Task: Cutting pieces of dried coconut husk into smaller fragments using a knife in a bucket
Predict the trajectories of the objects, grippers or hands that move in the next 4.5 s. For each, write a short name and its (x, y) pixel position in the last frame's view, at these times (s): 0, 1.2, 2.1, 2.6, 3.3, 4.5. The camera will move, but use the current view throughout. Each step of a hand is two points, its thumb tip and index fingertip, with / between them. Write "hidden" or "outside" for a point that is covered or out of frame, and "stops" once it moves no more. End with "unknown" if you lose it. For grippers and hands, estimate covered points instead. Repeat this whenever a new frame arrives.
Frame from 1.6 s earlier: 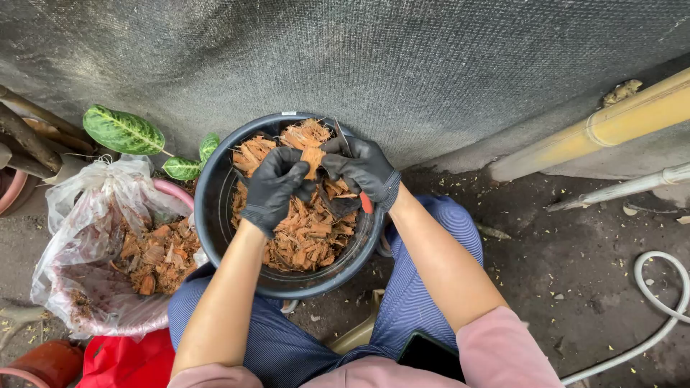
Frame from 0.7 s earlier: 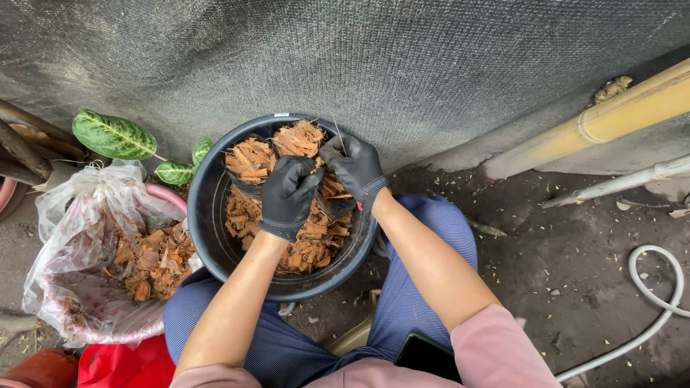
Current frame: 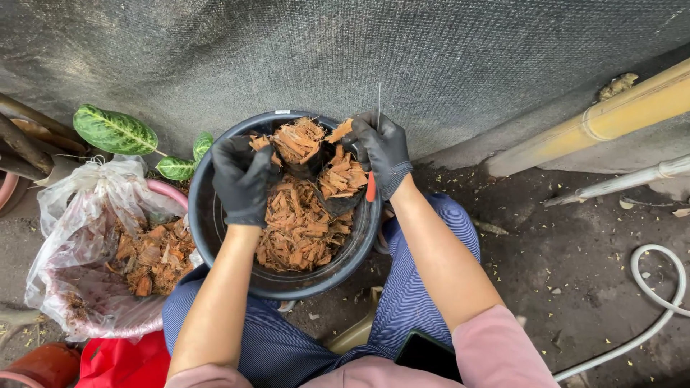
knife with orange handle: (376, 142) (369, 145) (370, 144) (349, 137) (323, 133) (340, 169)
left hand: (267, 143)/(247, 148) (301, 162)/(309, 144) (330, 234)/(333, 225) (313, 238)/(305, 229) (308, 225)/(298, 218) (290, 166)/(286, 157)
right hand: (355, 123)/(355, 126) (350, 130)/(340, 119) (351, 127)/(340, 121) (334, 137)/(335, 118) (308, 127)/(302, 118) (310, 162)/(306, 152)

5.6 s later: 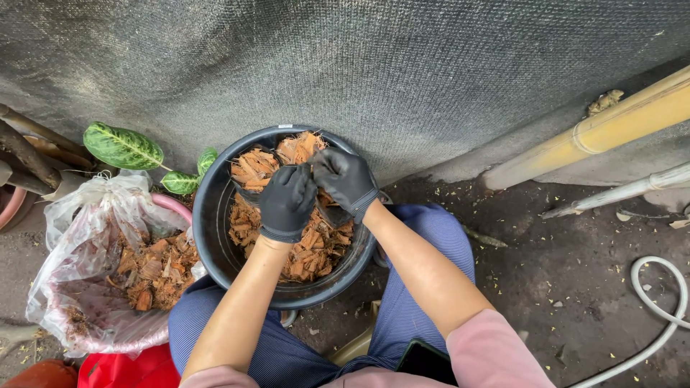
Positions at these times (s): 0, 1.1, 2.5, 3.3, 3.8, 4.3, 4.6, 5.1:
knife with orange handle: (340, 172) (334, 155) (362, 153) (359, 151) (334, 178) (347, 156) (333, 157) (337, 165)
coconut husk piece: (310, 169) (303, 149) hidden hidden hidden hidden hidden hidden
coconut husk piece: hidden hidden hidden hidden (295, 168) (269, 155) (284, 162) (305, 161)
left hand: (314, 175)/(309, 170) (273, 160)/(274, 163) (289, 175)/(290, 171) (311, 245)/(313, 233) (296, 175)/(289, 163) (270, 154)/(262, 147) (275, 159)/(271, 154) (303, 161)/(295, 155)
right hand: (306, 172)/(310, 174) (317, 151)/(307, 139) (345, 142)/(333, 137) (342, 143)/(333, 137) (322, 164)/(319, 144) (326, 154)/(324, 145) (319, 164)/(318, 141) (313, 168)/(314, 158)

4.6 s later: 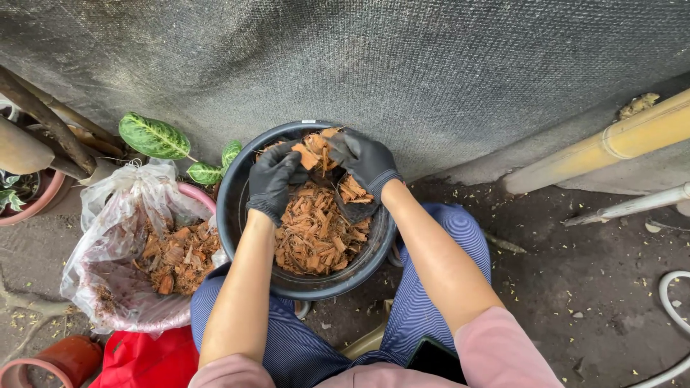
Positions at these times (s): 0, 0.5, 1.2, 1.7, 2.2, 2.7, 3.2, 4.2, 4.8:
knife with orange handle: (354, 153) (358, 161) (375, 155) (377, 160) (374, 164) (378, 155) (378, 151) (380, 129) (337, 163)
coconut husk piece: (306, 156) (327, 156) (327, 160) hidden hidden hidden hidden hidden hidden
left hand: (297, 153)/(294, 148) (324, 156)/(318, 150) (316, 171)/(319, 148) (318, 151)/(318, 143) (348, 191)/(359, 180) (354, 191)/(354, 193) (354, 201)/(347, 199) (372, 198)/(367, 179) (312, 185)/(315, 171)
right hand: (340, 160)/(340, 137) (334, 163)/(335, 154) (352, 153)/(362, 155) (363, 171)/(362, 159) (367, 168)/(366, 174) (363, 153)/(358, 155) (393, 118)/(347, 125) (364, 121)/(343, 127) (331, 154)/(322, 167)

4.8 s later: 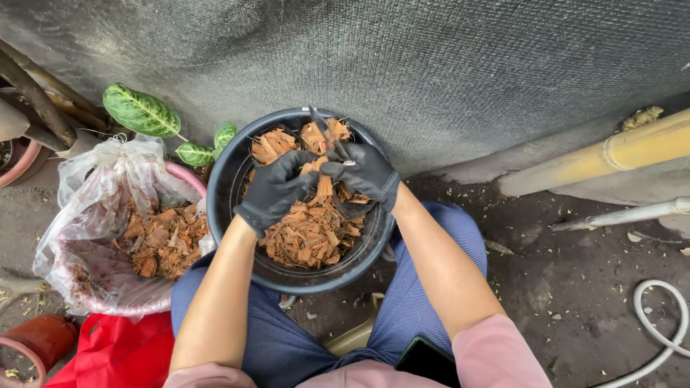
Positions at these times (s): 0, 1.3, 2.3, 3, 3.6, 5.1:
knife with orange handle: (340, 154) (354, 150) (349, 166) (352, 158) (358, 152) (369, 165)
coconut husk piece: (317, 172) (330, 168) (333, 179) (333, 166) (299, 165) hidden
left hand: (312, 175)/(315, 160) (333, 160)/(326, 172) (345, 170)/(341, 172) (340, 173)/(333, 173) (296, 163)/(303, 158) (345, 176)/(332, 195)
right hand: (334, 144)/(323, 157) (338, 159)/(333, 153) (357, 159)/(344, 160) (355, 174)/(336, 162) (327, 166)/(327, 146) (360, 169)/(361, 165)

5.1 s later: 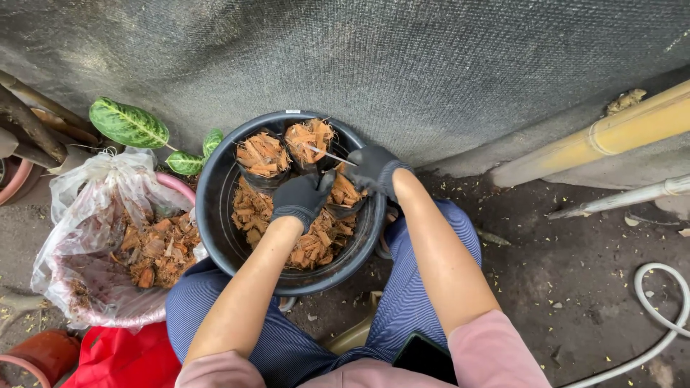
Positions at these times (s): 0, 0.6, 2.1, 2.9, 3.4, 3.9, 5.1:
knife with orange handle: (354, 165) (357, 139) (325, 148) (335, 167) (339, 164) (351, 169) (350, 181)
left hand: (329, 177)/(318, 197) (317, 176)/(308, 192) (236, 152)/(238, 147) (114, 240)/(115, 236) (189, 248)/(179, 224) (140, 256)/(140, 262) (192, 259)/(190, 240)
right hand: (345, 170)/(346, 165) (352, 147)/(343, 143) (331, 161)/(321, 134) (335, 164)/(315, 154) (328, 169)/(318, 154) (338, 170)/(330, 155) (338, 185)/(327, 164)

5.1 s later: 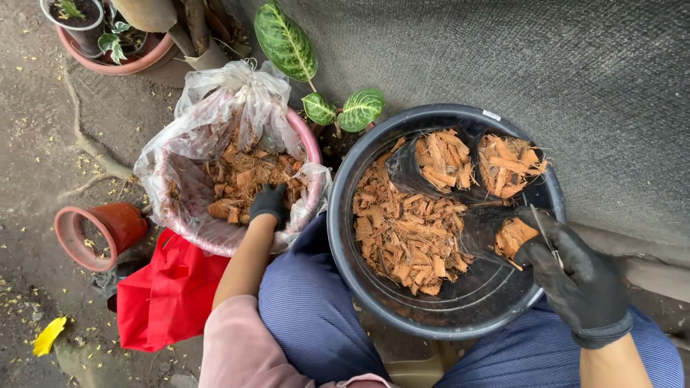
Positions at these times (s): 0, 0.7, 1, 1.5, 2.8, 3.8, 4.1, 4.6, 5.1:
knife with orange handle: (557, 257) (569, 258) (564, 258) (557, 256) (523, 219) (526, 211) (515, 206) (545, 212) (557, 218)
large fibrous coconut husk chunk: hidden hidden hidden hidden (496, 215) (502, 223) (498, 212) (510, 222) (509, 223)
left hand: (282, 210)/(286, 189) (244, 176)/(229, 157) (240, 181)/(247, 173) (272, 190)/(262, 167) (500, 242)/(507, 183) (508, 240)/(511, 207) (531, 243)/(514, 191) (508, 239)/(496, 226) (520, 245)/(503, 227)
right hand: (536, 251)/(528, 215) (545, 253)/(545, 217) (539, 252)/(542, 215) (534, 259)/(522, 216) (509, 210)/(501, 198) (524, 202)/(517, 179) (513, 199)/(502, 185) (545, 204)/(520, 214) (541, 216)/(528, 204)

